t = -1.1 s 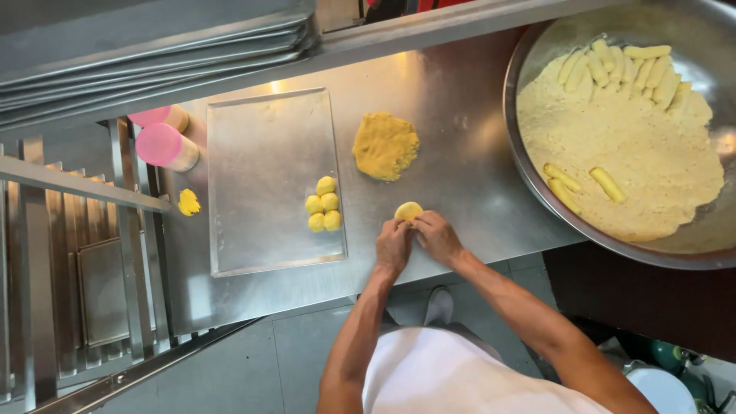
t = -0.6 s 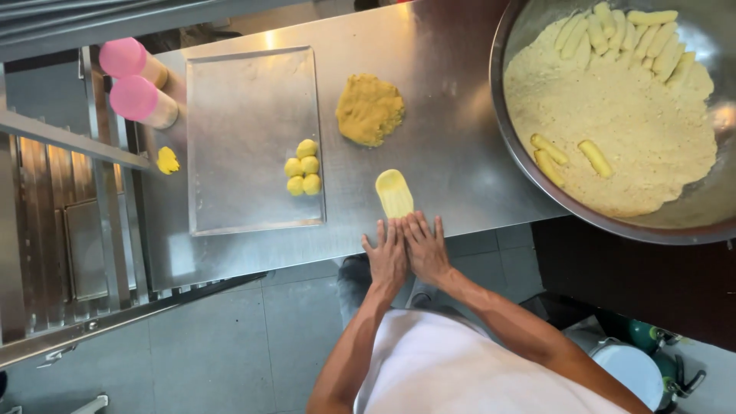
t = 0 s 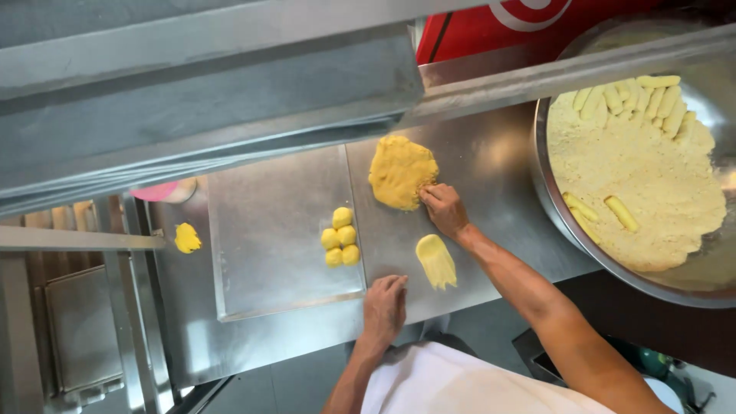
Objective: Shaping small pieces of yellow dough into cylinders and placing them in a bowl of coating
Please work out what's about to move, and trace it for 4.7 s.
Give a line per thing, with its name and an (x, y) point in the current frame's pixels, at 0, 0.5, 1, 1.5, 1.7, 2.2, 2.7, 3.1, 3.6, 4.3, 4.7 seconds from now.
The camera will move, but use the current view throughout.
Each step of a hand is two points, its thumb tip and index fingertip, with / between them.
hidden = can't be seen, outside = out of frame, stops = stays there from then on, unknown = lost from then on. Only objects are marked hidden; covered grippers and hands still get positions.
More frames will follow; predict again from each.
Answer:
small piece of pale yellow dough: (436, 261) (436, 261) (434, 261) (439, 260) (431, 242) (440, 259) (434, 263) (439, 264) (446, 262) (449, 266) (456, 277)
left hand: (402, 292)/(408, 279) (437, 306)/(440, 292) (425, 264)/(420, 249) (434, 252)/(434, 249) (452, 273)/(447, 255) (435, 255)/(434, 253) (394, 255)/(395, 246) (437, 242)/(423, 231) (440, 249)/(438, 235) (450, 279)/(449, 274) (454, 310)/(451, 281)
right hand: (421, 197)/(420, 195) (431, 198)/(434, 188) (440, 254)/(439, 244) (440, 250)/(444, 247) (453, 266)/(449, 257) (454, 250)/(452, 247) (398, 220)/(400, 217) (437, 243)/(436, 228) (445, 247)/(442, 231) (461, 277)/(459, 267) (475, 303)/(465, 281)

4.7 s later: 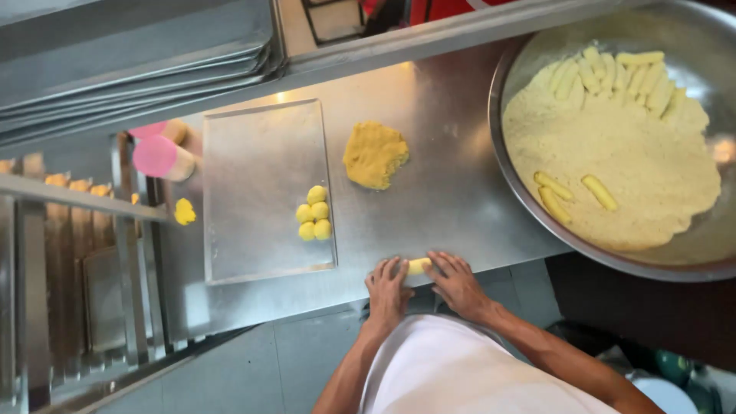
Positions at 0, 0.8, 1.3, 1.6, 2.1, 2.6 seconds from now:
small piece of pale yellow dough: (419, 266) (419, 205) (433, 227) (450, 232) (636, 140) (543, 143)
left hand: (412, 296)/(409, 268) (320, 250)/(308, 229) (390, 260)/(389, 234) (432, 238)/(439, 228) (471, 198)/(461, 167) (298, 212)/(294, 199)
right hand: (435, 291)/(424, 268) (408, 201)/(428, 178) (410, 259)/(425, 233) (468, 259)/(479, 238) (615, 149)/(624, 128) (512, 193)/(527, 172)

